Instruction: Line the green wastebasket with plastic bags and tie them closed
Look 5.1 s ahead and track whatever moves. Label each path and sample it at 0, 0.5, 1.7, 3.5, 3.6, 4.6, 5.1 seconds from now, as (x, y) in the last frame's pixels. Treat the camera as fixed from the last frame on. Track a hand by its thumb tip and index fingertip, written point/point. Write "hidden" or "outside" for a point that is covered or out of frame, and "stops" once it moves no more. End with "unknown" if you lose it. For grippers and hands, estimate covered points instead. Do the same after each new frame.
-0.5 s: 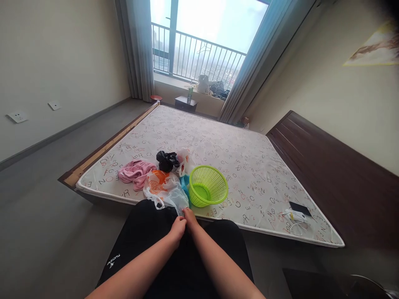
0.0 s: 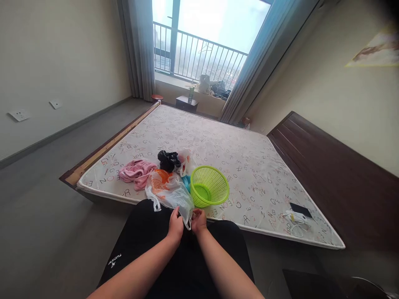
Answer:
blue drawstring trash bag: (186, 183) (186, 183) (202, 198) (233, 193) (228, 194) (215, 191) (212, 198)
large white and orange plastic bag: (169, 192) (167, 191) (166, 183) stops
left hand: (182, 217)/(180, 206) (178, 213)/(168, 204) (192, 201)/(194, 193) unknown
right hand: (197, 209)/(196, 211) (183, 203)/(179, 201) (235, 191)/(227, 176) (234, 197)/(231, 194) (233, 200)/(231, 198) (221, 200)/(225, 187) (228, 198)/(229, 195)

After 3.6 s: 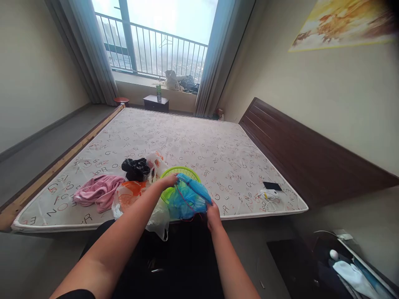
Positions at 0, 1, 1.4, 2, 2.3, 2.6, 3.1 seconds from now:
green plastic wastebasket: (180, 184) (180, 184) (180, 184) (167, 203) (158, 215) (161, 215) (157, 220)
blue drawstring trash bag: (188, 198) (175, 199) (179, 204) (167, 213) (160, 222) stops
left hand: (180, 178)/(182, 178) (158, 190)/(159, 191) (157, 205)/(154, 207) (137, 195)/(137, 199) (139, 195)/(138, 196) (129, 210)/(132, 194) (143, 208)/(148, 206)
right hand: (204, 198)/(204, 196) (193, 201)/(195, 186) (201, 197)/(203, 193) (191, 210)/(191, 195) (185, 214)/(183, 200) (188, 213)/(186, 206) (187, 216)/(185, 206)

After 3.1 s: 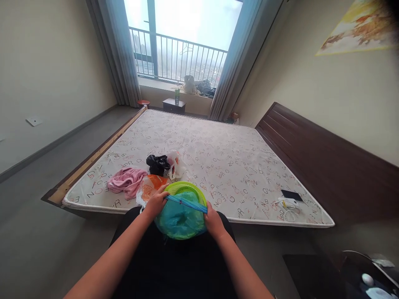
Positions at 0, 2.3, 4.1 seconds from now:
blue drawstring trash bag: (181, 215) (188, 207) hidden
left hand: (167, 198)/(171, 197) (164, 197)/(170, 200) (159, 204)/(153, 193)

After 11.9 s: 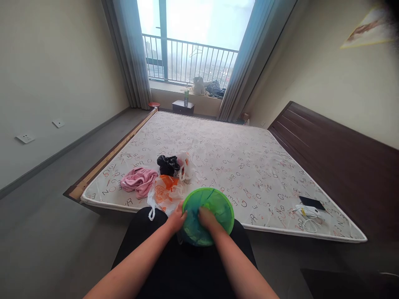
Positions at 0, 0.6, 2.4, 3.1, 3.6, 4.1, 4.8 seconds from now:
green plastic wastebasket: (208, 217) (206, 215) (212, 198) (209, 197) (208, 197) (213, 209) (213, 219)
blue drawstring trash bag: (207, 217) (205, 217) (211, 202) (206, 196) (206, 195) (212, 218) (211, 226)
small translucent printed plastic bag: (185, 166) (185, 166) (207, 171) (214, 195) (218, 199) (224, 204) (220, 213)
left hand: (186, 212)/(187, 199) (187, 209)/(186, 200) (200, 148)/(205, 148) (223, 209)/(224, 209) unknown
right hand: (200, 214)/(197, 213) (226, 215)/(231, 203) (227, 210)/(234, 203) (225, 211)/(233, 202) (223, 213)/(231, 203) (234, 212)/(235, 203) (236, 220)/(236, 208)

